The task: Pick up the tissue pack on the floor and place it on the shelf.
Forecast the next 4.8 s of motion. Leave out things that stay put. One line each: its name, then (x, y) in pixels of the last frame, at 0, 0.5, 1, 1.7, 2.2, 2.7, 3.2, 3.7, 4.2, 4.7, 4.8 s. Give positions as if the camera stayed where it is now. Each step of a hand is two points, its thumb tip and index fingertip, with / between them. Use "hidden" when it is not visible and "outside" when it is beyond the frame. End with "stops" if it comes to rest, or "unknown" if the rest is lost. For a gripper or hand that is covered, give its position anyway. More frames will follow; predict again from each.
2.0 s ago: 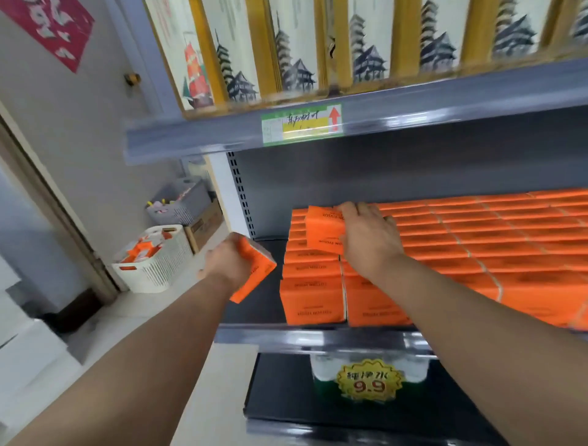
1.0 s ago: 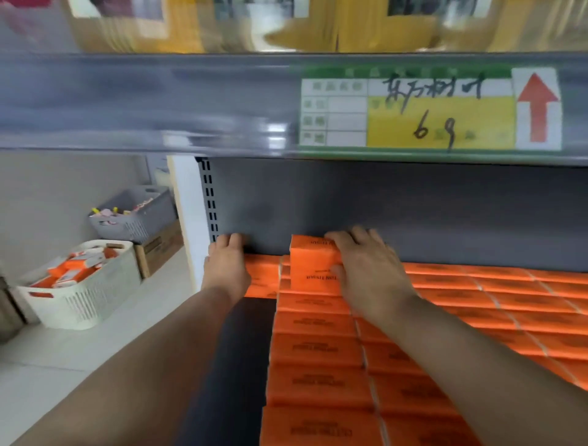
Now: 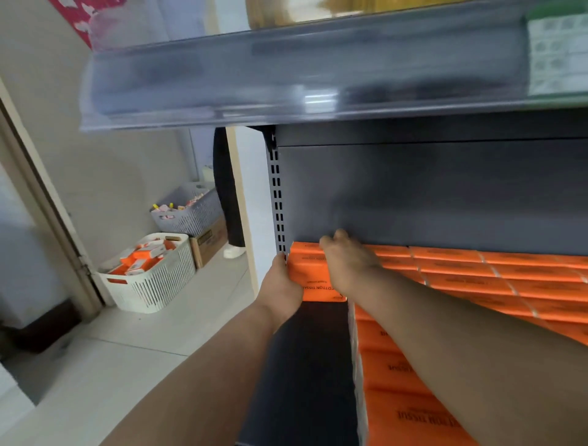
orange tissue pack: (315, 275) (309, 260) stops
left hand: (292, 285)/(301, 266) (277, 343)/(278, 308) unknown
right hand: (342, 267)/(325, 245) (318, 327)/(302, 293) unknown

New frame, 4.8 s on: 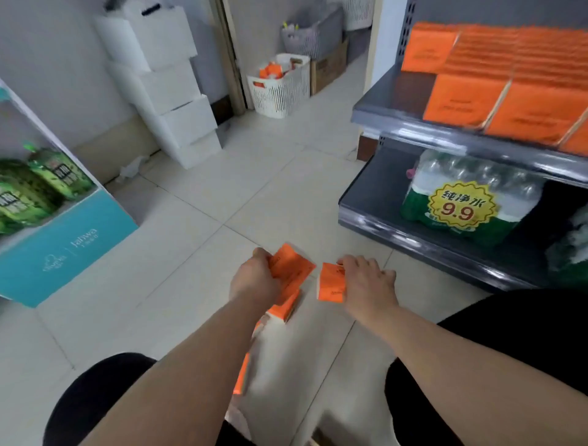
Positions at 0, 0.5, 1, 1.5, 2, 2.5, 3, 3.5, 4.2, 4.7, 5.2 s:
orange tissue pack: (288, 270) (382, 137) (422, 34) (422, 59) (420, 56) (422, 49) (424, 42) stops
orange tissue pack: (334, 282) (429, 148) (498, 31) (480, 56) (466, 50) (406, 79) (409, 87) (410, 70) stops
left hand: (279, 276)/(271, 259) (365, 137)/(359, 115) (403, 19)/(406, 12) (414, 40)/(420, 27) (400, 44)/(405, 15) (383, 63)/(391, 40) (397, 66)/(409, 47) (368, 78)/(372, 55) (240, 258)/(239, 243) (249, 293)/(249, 279) (251, 295)/(250, 282)
right hand: (347, 283)/(339, 260) (498, 142)/(488, 95) outside (520, 14)/outside (498, 3)/outside (423, 45)/(418, 25) (428, 49)/(428, 28) (403, 54)/(401, 33) (296, 247)/(293, 236) (304, 319)/(288, 305) (296, 303)/(295, 284)

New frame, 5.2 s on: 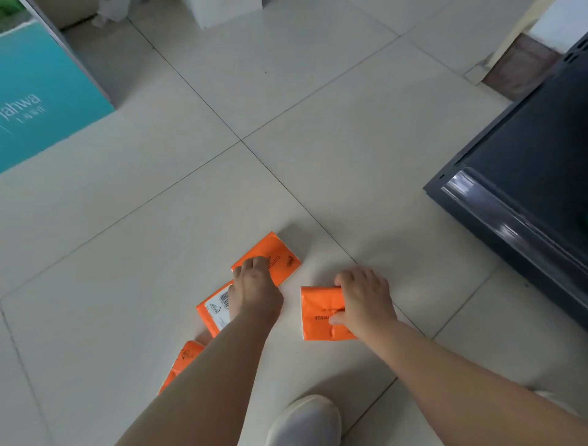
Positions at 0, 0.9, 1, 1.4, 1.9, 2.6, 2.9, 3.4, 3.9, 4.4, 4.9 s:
orange tissue pack: (268, 261) (300, 297) (303, 305) (323, 285) (373, 247) hidden hidden outside outside outside outside
orange tissue pack: (327, 314) (352, 290) (352, 290) (365, 281) (435, 282) hidden hidden outside hidden outside outside
left hand: (260, 284)/(263, 257) (291, 291)/(278, 278) (290, 302)/(278, 280) (321, 295)/(315, 260) (361, 255)/(372, 232) unknown
right hand: (328, 314)/(334, 280) (366, 313)/(365, 287) (366, 312)/(366, 287) (369, 307)/(380, 284) (442, 294)/(450, 260) unknown

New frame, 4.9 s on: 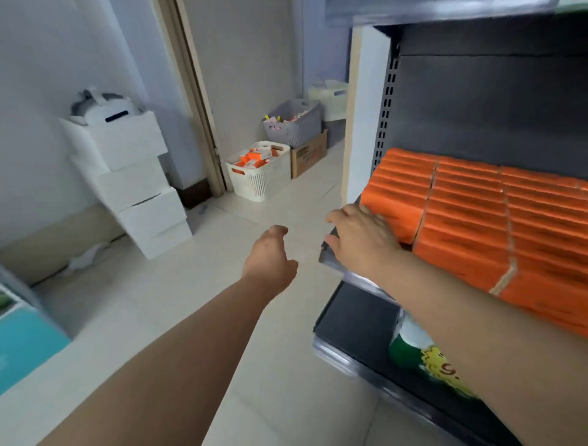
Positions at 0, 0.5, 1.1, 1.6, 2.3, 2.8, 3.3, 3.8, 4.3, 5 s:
orange tissue pack with barcode label: outside outside outside outside outside (279, 427) (323, 376) (417, 356) (519, 204) (486, 190)
orange tissue pack: outside outside outside outside outside outside (272, 364) (342, 362) (400, 213) (393, 220)
left hand: (291, 259)/(283, 226) outside outside outside outside outside/(223, 430) (254, 359)/(264, 340) (303, 338)/(308, 310) (358, 207)/(367, 186) (351, 206)/(367, 170)
right hand: (326, 232)/(327, 215) (201, 434)/(203, 415) outside outside outside (284, 443)/(292, 425) (329, 389)/(333, 363) (437, 377)/(435, 323) (549, 228)/(544, 179) (512, 204)/(509, 156)

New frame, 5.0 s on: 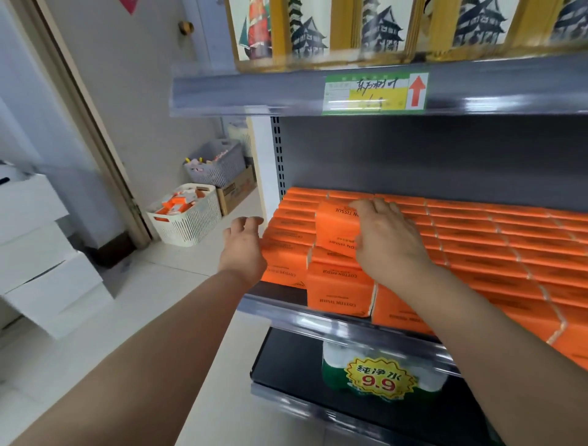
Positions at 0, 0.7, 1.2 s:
orange tissue pack with barcode label: (339, 230) (271, 270) (275, 274)
orange tissue pack: (284, 261) (268, 244) (268, 244)
left hand: (248, 254)/(258, 218) (260, 276)/(251, 263) (256, 279)/(247, 260)
right hand: (361, 237)/(352, 199) (282, 270)/(269, 237) (279, 274)/(278, 235)

